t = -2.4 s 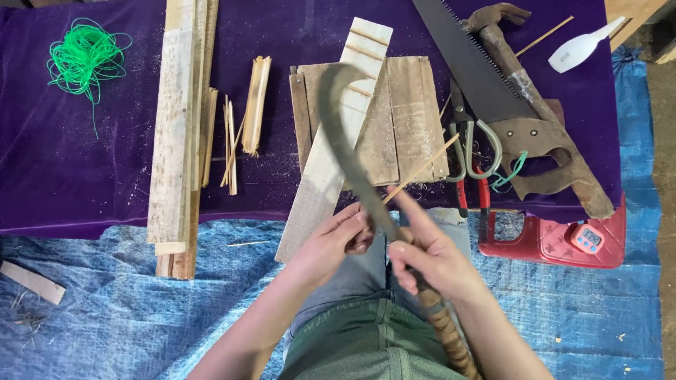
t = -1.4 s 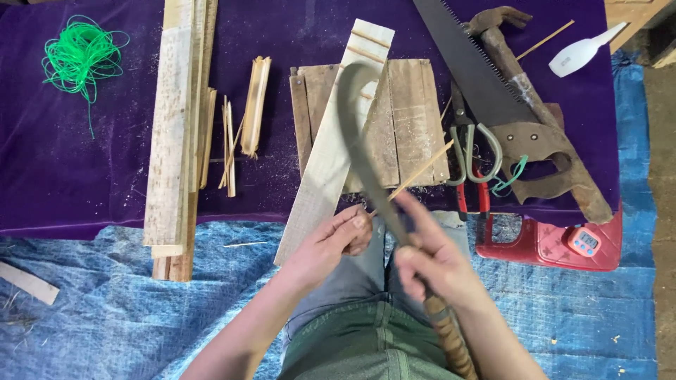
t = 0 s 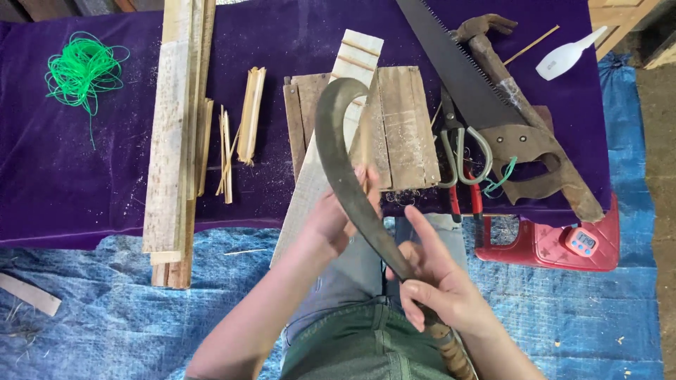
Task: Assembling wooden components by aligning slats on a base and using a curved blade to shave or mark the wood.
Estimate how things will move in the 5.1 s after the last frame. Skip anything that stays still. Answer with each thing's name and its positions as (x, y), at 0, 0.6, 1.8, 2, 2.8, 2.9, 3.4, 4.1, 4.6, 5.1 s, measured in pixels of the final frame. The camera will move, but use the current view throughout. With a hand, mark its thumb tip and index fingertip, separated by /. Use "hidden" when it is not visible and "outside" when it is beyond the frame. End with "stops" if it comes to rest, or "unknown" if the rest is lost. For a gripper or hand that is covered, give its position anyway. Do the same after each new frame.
curved billhook with wooden handle: (380, 241) (389, 218) (397, 219) (364, 239) (445, 216) (410, 223) (423, 217) (442, 214) (357, 247) (362, 245)
thin bamboo stick: (365, 158) (382, 202) (360, 198) (369, 187) (346, 202) (346, 195) (349, 203) (342, 195) (361, 182) (358, 185)
left hand: (366, 181)/(373, 180) (357, 215)/(347, 242) (344, 200)/(334, 233) (344, 208)/(318, 227) (324, 205)/(305, 240) (331, 202)/(318, 240) (324, 210)/(305, 240) (317, 205)/(299, 239) (326, 203)/(323, 229) (327, 213)/(308, 227)
right hand: (407, 282)/(412, 209) (401, 258)/(402, 198) (403, 264)/(403, 206) (383, 277)/(378, 222) (433, 251)/(434, 202) (412, 266)/(411, 219) (425, 246)/(423, 202) (433, 241)/(433, 202) (377, 287)/(364, 243) (380, 285)/(370, 242)

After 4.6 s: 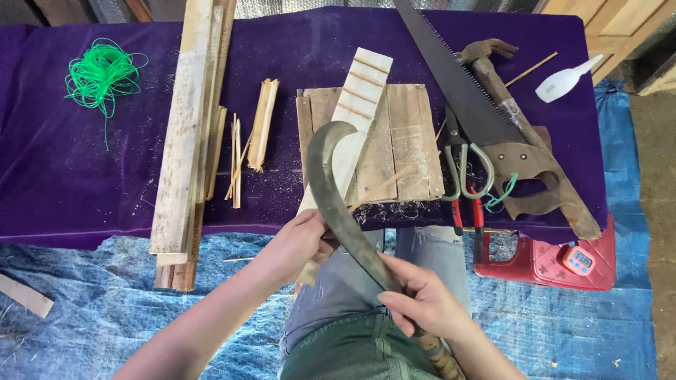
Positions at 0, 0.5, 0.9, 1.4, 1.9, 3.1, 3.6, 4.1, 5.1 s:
curved billhook with wooden handle: (365, 256) (370, 255) (434, 234) (447, 229) (385, 244) (384, 235) (413, 224) (453, 223) (406, 229)
thin bamboo stick: (372, 193) (370, 196) (348, 213) (356, 213) (357, 209) (374, 223) (379, 239) (371, 222) (409, 202)
left hand: (337, 212)/(334, 237) (338, 222)/(320, 235) (332, 216)/(315, 248) (332, 227)/(326, 255) (339, 220)/(344, 242) (360, 234)/(369, 259) (372, 247)/(393, 253) (373, 220)/(378, 214) (365, 225)/(383, 229)
right hand: (384, 297)/(372, 253) (387, 295)/(378, 253) (431, 272)/(427, 232) (435, 257)/(428, 221) (401, 281)/(390, 242) (394, 273)/(374, 216) (415, 253)/(407, 197) (461, 250)/(431, 201) (410, 265)/(409, 200)

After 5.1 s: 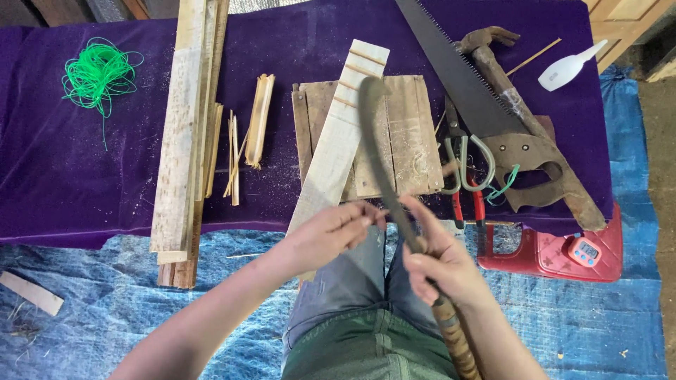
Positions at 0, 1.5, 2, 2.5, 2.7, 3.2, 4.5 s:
curved billhook with wooden handle: (405, 225) (377, 239) (382, 237) (375, 241) (375, 239) (374, 239) (404, 232)
thin bamboo stick: (407, 197) (376, 181) (374, 179) (375, 182) (374, 182) (369, 184) (352, 185)
left hand: (363, 221)/(381, 225) (343, 204)/(357, 219) (335, 218)/(337, 227) (331, 206)/(340, 229) (331, 207)/(328, 234) (321, 206)/(316, 236) (312, 205)/(312, 233)
right hand: (409, 261)/(407, 196) (391, 279)/(382, 234) (400, 279)/(393, 236) (393, 292)/(376, 245) (392, 288)/(379, 241) (392, 285)/(388, 240) (409, 276)/(406, 232)

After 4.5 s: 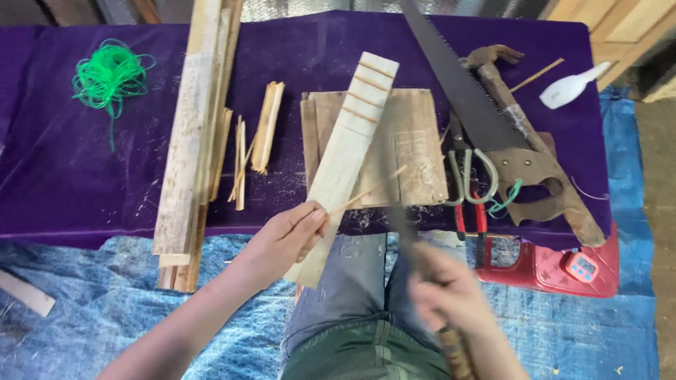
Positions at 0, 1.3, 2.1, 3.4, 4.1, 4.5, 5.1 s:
curved billhook with wooden handle: (410, 243) (368, 249) (364, 251) (441, 240) (394, 245) (440, 237) (422, 240)
thin bamboo stick: (361, 195) (376, 214) (375, 214) (360, 211) (391, 212) (376, 224) (384, 222)
left hand: (321, 214)/(321, 241) (341, 220)/(356, 237) (348, 222)/(355, 241) (332, 224)/(319, 249) (352, 224)/(357, 248) (341, 239)/(346, 257) (346, 242)/(357, 232)
right hand: (414, 287)/(412, 243) (378, 286)/(367, 223) (371, 280)/(371, 207) (429, 261)/(431, 204) (396, 273)/(399, 201) (425, 254)/(429, 193) (425, 261)/(421, 205)

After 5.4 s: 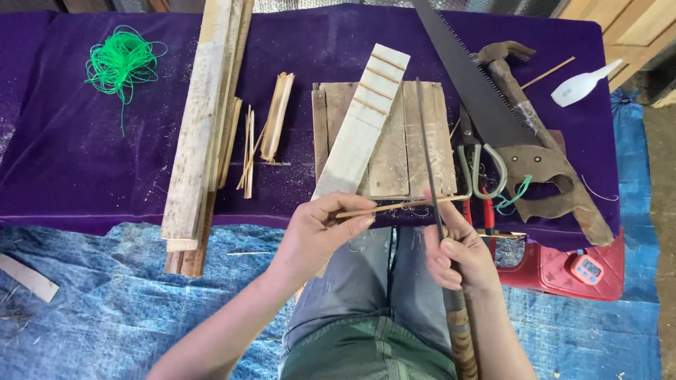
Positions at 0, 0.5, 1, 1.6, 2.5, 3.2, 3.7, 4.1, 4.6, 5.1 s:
curved billhook with wooden handle: (439, 227) (441, 229) (407, 234) (381, 243) (373, 246) (374, 245) (377, 246) (459, 231) (380, 242) (446, 224)
thin bamboo stick: (401, 206) (362, 201) (384, 218) (380, 210) (376, 208) (377, 206) (381, 211) (320, 211) (401, 217) (372, 214)
left hand: (371, 223)/(373, 205) (361, 168)/(378, 176) (364, 232)/(372, 232) (356, 229)/(365, 230) (350, 223)/(364, 224) (353, 223)/(362, 227) (346, 229)/(356, 233) (297, 235)/(315, 233) (366, 229)/(377, 243) (349, 228)/(356, 242)
right hand: (441, 247)/(433, 193) (440, 258)/(434, 190) (408, 256)/(407, 198) (384, 270)/(390, 205) (375, 269)/(379, 206) (378, 272)/(380, 209) (381, 272)/(382, 212) (449, 234)/(450, 190) (385, 266)/(387, 202) (425, 244)/(429, 187)

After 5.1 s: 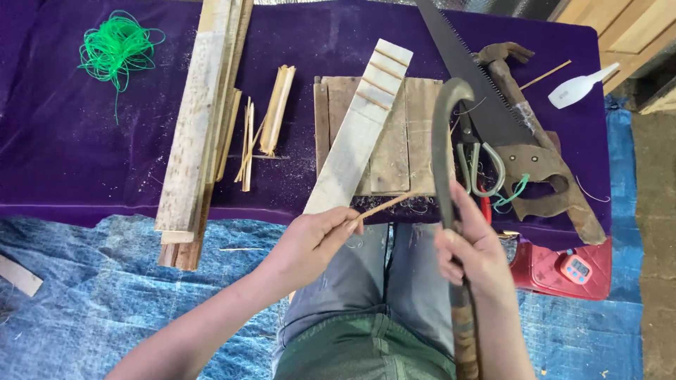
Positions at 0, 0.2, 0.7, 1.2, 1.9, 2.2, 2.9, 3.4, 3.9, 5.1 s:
curved billhook with wooden handle: (449, 222) (385, 238) (399, 232) (446, 223) (443, 224) (439, 222) (466, 218) (403, 230) (391, 236) (389, 235)
thin bamboo stick: (375, 210) (386, 206) (401, 204) (362, 205) (372, 216) (362, 198) (367, 206) (394, 209) (395, 205) (421, 182)
left hand: (352, 224)/(359, 238) (362, 219)/(373, 228) (369, 222)/(387, 223) (353, 216)/(363, 228) (343, 234)/(354, 245) (341, 217)/(357, 224) (342, 225)/(353, 230) (360, 233)/(368, 230) (358, 223)/(375, 222) (376, 213)/(388, 225)
right hand: (427, 242)/(432, 184) (389, 265)/(392, 198) (400, 259)/(401, 196) (437, 246)/(448, 186) (435, 236)/(439, 182) (434, 240)/(438, 184) (460, 228)/(458, 178) (408, 250)/(406, 194) (394, 254)/(395, 198) (390, 260)/(391, 199)

